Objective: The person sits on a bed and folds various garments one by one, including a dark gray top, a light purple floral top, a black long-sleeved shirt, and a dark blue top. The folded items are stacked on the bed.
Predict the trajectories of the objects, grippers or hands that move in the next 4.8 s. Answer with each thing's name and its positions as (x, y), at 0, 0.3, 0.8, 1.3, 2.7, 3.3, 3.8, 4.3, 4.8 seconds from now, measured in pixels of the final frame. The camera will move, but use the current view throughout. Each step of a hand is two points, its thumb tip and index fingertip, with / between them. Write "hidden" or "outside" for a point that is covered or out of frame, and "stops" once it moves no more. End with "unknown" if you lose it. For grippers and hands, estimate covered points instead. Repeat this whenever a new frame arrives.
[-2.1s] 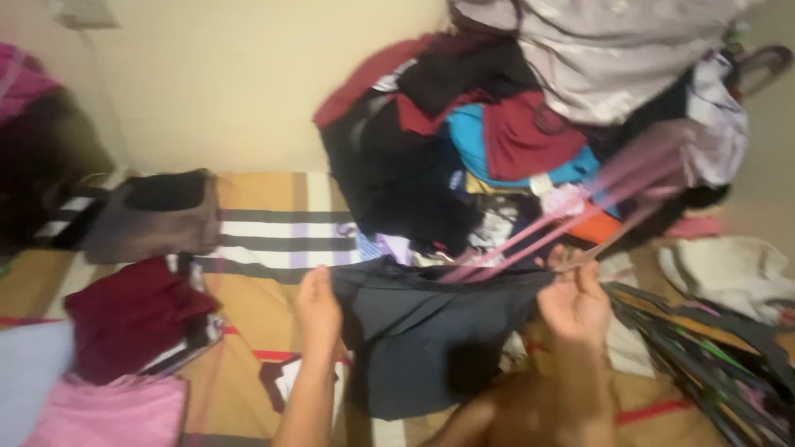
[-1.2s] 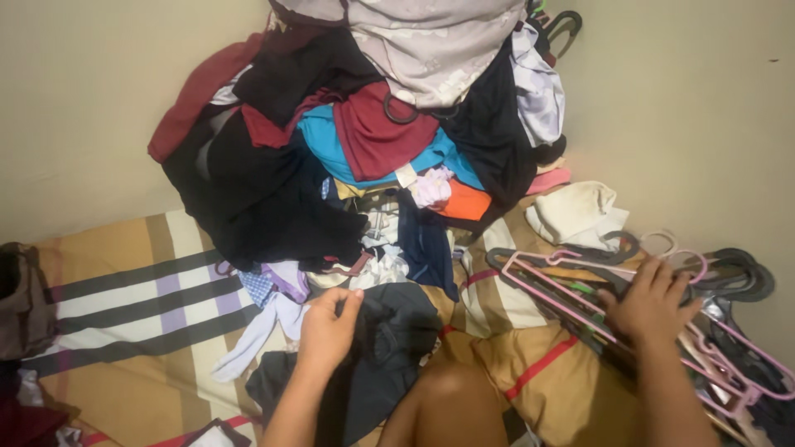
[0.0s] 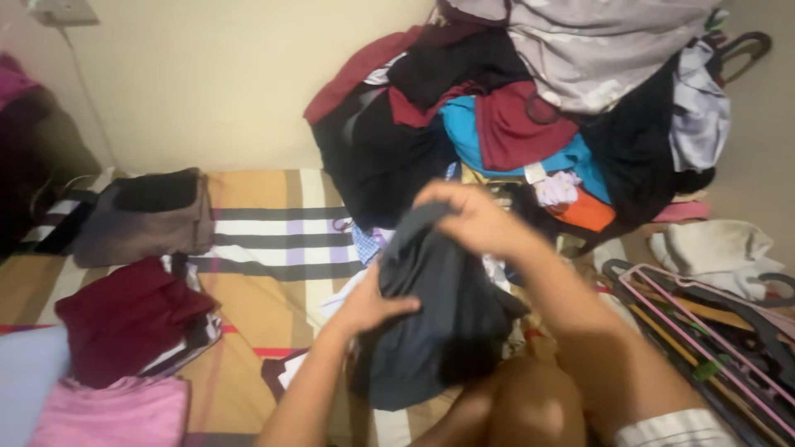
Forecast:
dark gray top: (432, 317) (433, 252) (342, 243) (329, 279) (316, 283) (307, 255) (331, 305) stops
left hand: (414, 299)/(389, 254) (357, 299)/(357, 296) (176, 262)/(145, 253) (91, 314)/(88, 308) (88, 269)/(71, 251) (130, 340)/(126, 324) (194, 381)/(189, 372) (197, 370)/(196, 361) (237, 319)/(230, 311)
right hand: (431, 224)/(417, 214) (478, 120)/(469, 112) (499, 174)/(511, 171) (488, 166)/(488, 156) (457, 146)/(445, 135) (462, 214)/(455, 214) (465, 292)/(461, 294) (486, 325)/(485, 321) (411, 262)/(413, 252)

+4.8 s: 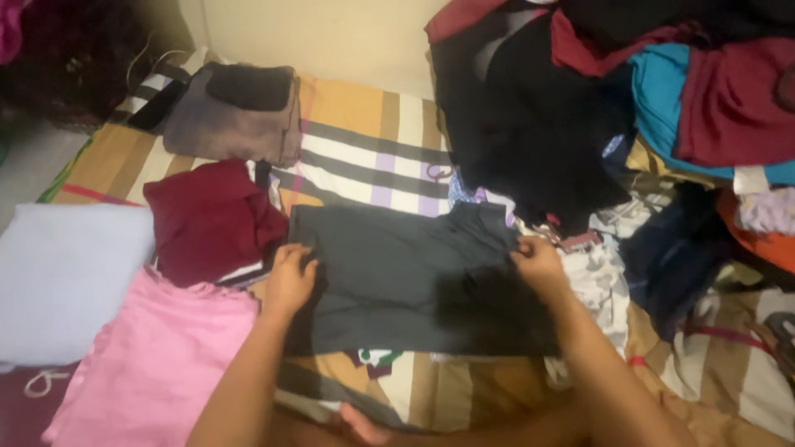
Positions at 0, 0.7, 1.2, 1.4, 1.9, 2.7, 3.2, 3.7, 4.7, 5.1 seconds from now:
dark gray top: (416, 282) (417, 283) (416, 305) (414, 313) (428, 310) (472, 317) (479, 316) (515, 314) (204, 195) (217, 218)
left hand: (311, 264)/(305, 252) (321, 218)/(319, 217) (276, 302)/(280, 301) (291, 306)/(259, 300) (296, 313)/(281, 312) (388, 316)/(380, 299) (433, 309)/(417, 290) (472, 326)/(459, 294) (180, 182)/(184, 163) (203, 233)/(205, 229)
right hand: (515, 254)/(520, 242) (517, 217)/(514, 217) (548, 294)/(559, 282) (510, 304)/(522, 283) (398, 339)/(407, 305) (437, 304)/(432, 268) (526, 295)/(532, 269) (469, 296)/(468, 297) (260, 193)/(264, 165) (257, 227)/(274, 216)

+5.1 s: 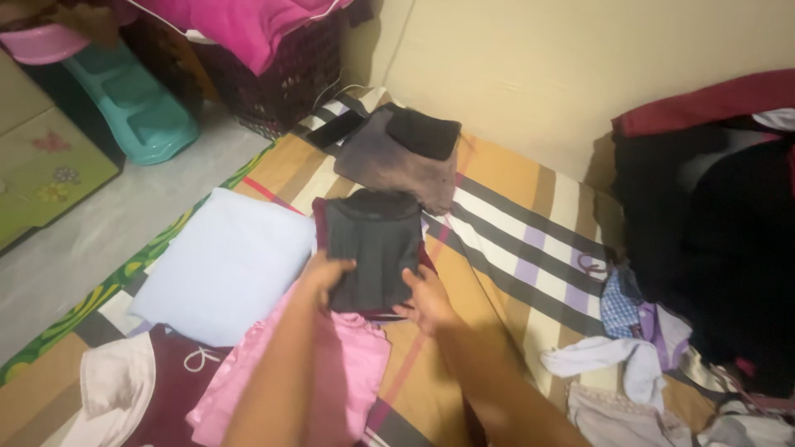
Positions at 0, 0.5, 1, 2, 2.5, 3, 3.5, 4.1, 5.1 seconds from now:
dark gray top: (373, 252) (374, 245) (356, 251) stops
blue plastic hanger: hidden hidden hidden outside outside (686, 376) (729, 369) outside outside
left hand: (356, 262)/(352, 255) (344, 277)/(324, 249) (497, 330)/(500, 294) outside (722, 373)/(721, 366) outside/(643, 444) (604, 322)/(591, 278) (730, 345)/(732, 304) (758, 436)/(752, 390)
right hand: (407, 271)/(418, 263) (424, 297)/(426, 281) (602, 345)/(597, 339) outside outside (661, 375)/(646, 368) (675, 388)/(661, 338) outside outside

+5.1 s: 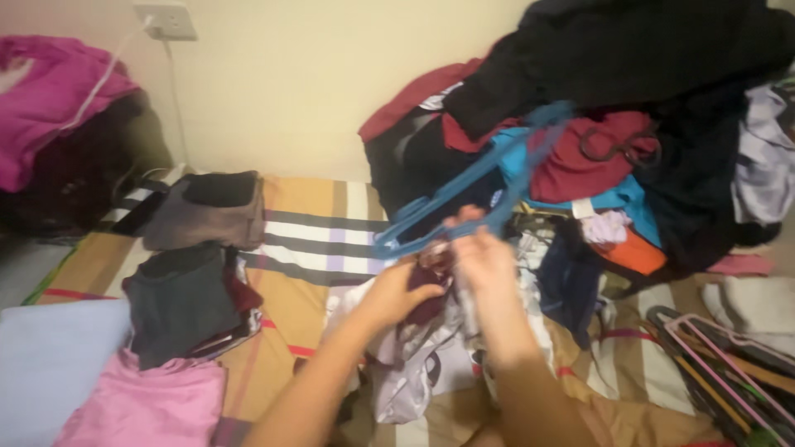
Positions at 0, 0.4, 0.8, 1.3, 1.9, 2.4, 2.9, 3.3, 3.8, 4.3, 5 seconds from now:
light purple floral top: (410, 335) (423, 341) (441, 297) (444, 312) (443, 317) (426, 341) (428, 227) (411, 256) (404, 268) (383, 222) (379, 262)
blue plastic hanger: (478, 199) (491, 214) (710, 295) outside (712, 371) (712, 371) (712, 371) (712, 371) (712, 371) (712, 371) hidden
left hand: (428, 282)/(423, 258) (463, 265)/(464, 259) (494, 257)/(496, 247) (523, 282)/(523, 277) (532, 298)/(532, 292) (445, 281)/(429, 257) (394, 300)/(394, 275) (277, 240)/(272, 230) (285, 269)/(274, 253) (150, 174)/(123, 156) (177, 255)/(162, 250)
right hand: (481, 230)/(476, 219) (506, 250)/(501, 244) (725, 304)/(742, 304) outside (696, 331)/(741, 308) (433, 293)/(434, 278) (448, 118)/(442, 106) (565, 60)/(570, 58) (555, 73)/(564, 71) (598, 60)/(609, 51) (572, 134)/(574, 119)

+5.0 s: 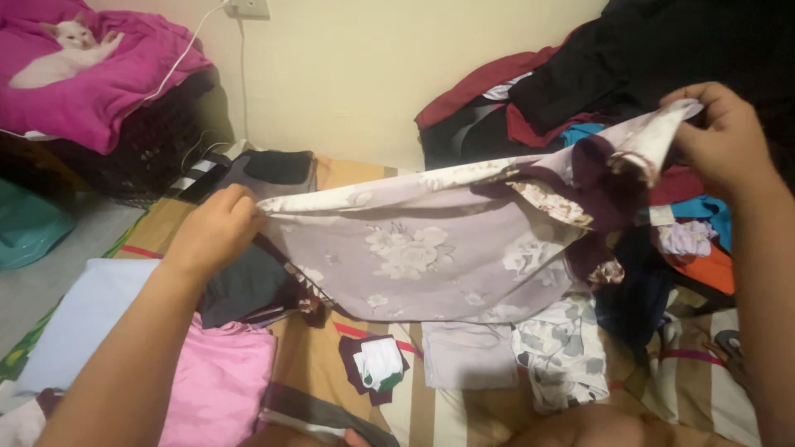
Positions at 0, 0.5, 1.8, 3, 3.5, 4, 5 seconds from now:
light purple floral top: (447, 242) (443, 231) (417, 322) (424, 322) (428, 325) (433, 342) (441, 339)
left hand: (259, 218)/(248, 212) (196, 173)/(188, 164) (297, 364)/(293, 355) (349, 275)/(336, 248) (315, 295)/(320, 277) (314, 348)/(305, 344) (343, 302)/(321, 299)
right hand: (665, 126)/(668, 110) (691, 142)/(706, 136) (534, 338)/(534, 326) (504, 268)/(508, 248) (536, 283)/(534, 271) (571, 327)/(570, 315) (471, 339)/(483, 308)

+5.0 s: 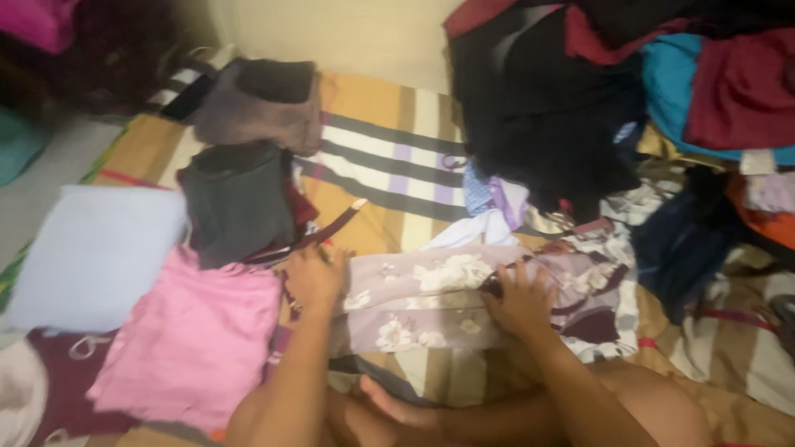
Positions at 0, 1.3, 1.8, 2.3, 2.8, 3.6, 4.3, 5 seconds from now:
light purple floral top: (453, 298) (455, 299) (500, 295) (501, 303) (560, 285) (423, 200) (285, 197) (233, 187)
left hand: (344, 255)/(319, 251) (320, 301)/(310, 287) (435, 295)/(427, 276) (434, 302)/(434, 279) (517, 280)/(519, 282) (415, 237)/(403, 189) (231, 216)/(227, 201) (223, 184)/(201, 165)
right hand: (486, 298)/(501, 265) (417, 338)/(426, 296) (458, 297)/(467, 252) (453, 346)/(466, 304) (566, 293)/(536, 281) (511, 277)/(484, 271) (346, 177)/(319, 180) (244, 204)/(245, 157)

